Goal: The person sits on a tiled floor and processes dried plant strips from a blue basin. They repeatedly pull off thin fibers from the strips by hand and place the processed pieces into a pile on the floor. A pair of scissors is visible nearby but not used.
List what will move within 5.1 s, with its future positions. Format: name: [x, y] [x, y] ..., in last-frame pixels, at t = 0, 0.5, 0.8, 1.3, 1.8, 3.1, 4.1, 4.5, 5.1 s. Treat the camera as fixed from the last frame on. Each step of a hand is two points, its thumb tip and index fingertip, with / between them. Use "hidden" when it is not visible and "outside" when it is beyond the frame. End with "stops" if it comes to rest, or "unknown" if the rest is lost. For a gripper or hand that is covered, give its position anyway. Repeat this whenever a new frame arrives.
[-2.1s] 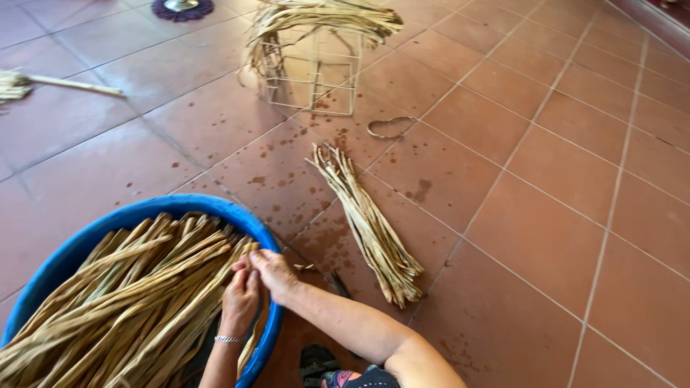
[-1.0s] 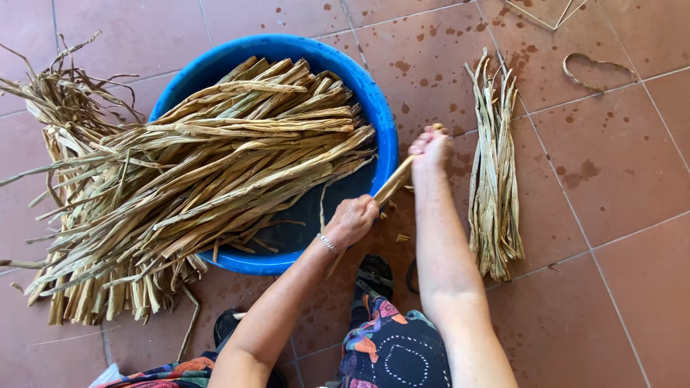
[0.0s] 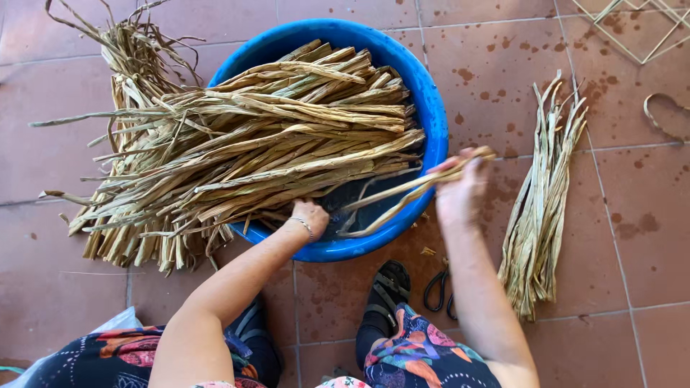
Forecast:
small bunch of flattened dried strips: [404, 196] [372, 224] [384, 211] [389, 213] [369, 225] [366, 220] [363, 223] [375, 220] [384, 223]
thick dried plant strip: [329, 165] [330, 172] [338, 205] [326, 197] [288, 158] [330, 186] [326, 213] [332, 215] [348, 223]
left hand: [321, 219]/[319, 219] [357, 169]/[353, 165] [372, 197]/[371, 185] [380, 193]/[379, 180] [356, 172]/[366, 157] [357, 173]/[358, 167] [372, 187]/[363, 184] [380, 203]/[375, 197] [394, 206]/[397, 186]
right hand: [480, 158]/[466, 155] [427, 168]/[413, 169] [433, 159]/[427, 154] [439, 168]/[448, 152] [411, 189]/[408, 177] [391, 193]/[392, 182] [389, 196]/[392, 185] [399, 191]/[400, 184] [397, 197]/[399, 186]

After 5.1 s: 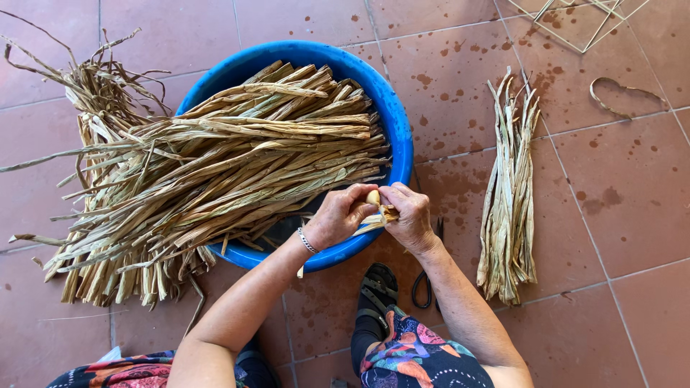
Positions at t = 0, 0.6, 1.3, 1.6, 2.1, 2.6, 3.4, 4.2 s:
small bunch of flattened dried strips: [367, 224] [359, 226] [352, 225] [352, 224] [354, 222] [361, 222] [370, 222] [360, 222]
thick dried plant strip: [329, 224] [329, 213] [294, 162] [288, 178] [321, 190] [329, 215] [319, 220] [301, 195]
left hand: [375, 208]/[376, 187] [371, 187]/[368, 177] [336, 183]/[344, 164] [332, 186]/[335, 176] [346, 188]/[341, 173] [368, 205]/[363, 191] [374, 197]/[373, 193] [351, 199]/[362, 179]

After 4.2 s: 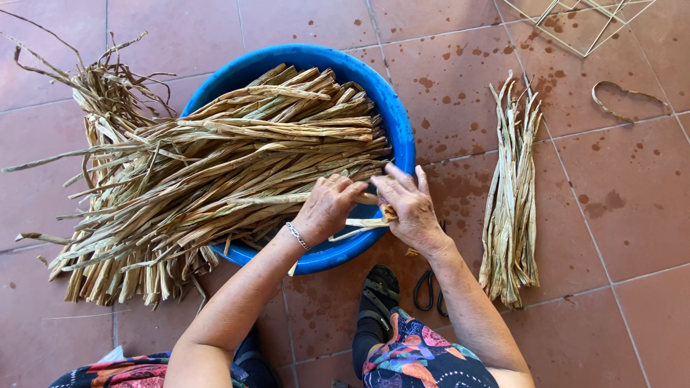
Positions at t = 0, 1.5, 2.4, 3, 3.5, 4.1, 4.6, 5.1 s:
small bunch of flattened dried strips: [361, 225] [358, 228] hidden [396, 202] [388, 225] [396, 206] [373, 223] [365, 226]
thick dried plant strip: [302, 198] [331, 219] hidden hidden [336, 170] [347, 193] [321, 211] [325, 214]
left hand: [352, 202]/[363, 182] [361, 203]/[361, 211] unknown
right hand: [386, 199]/[381, 181] [381, 207]/[378, 202] unknown

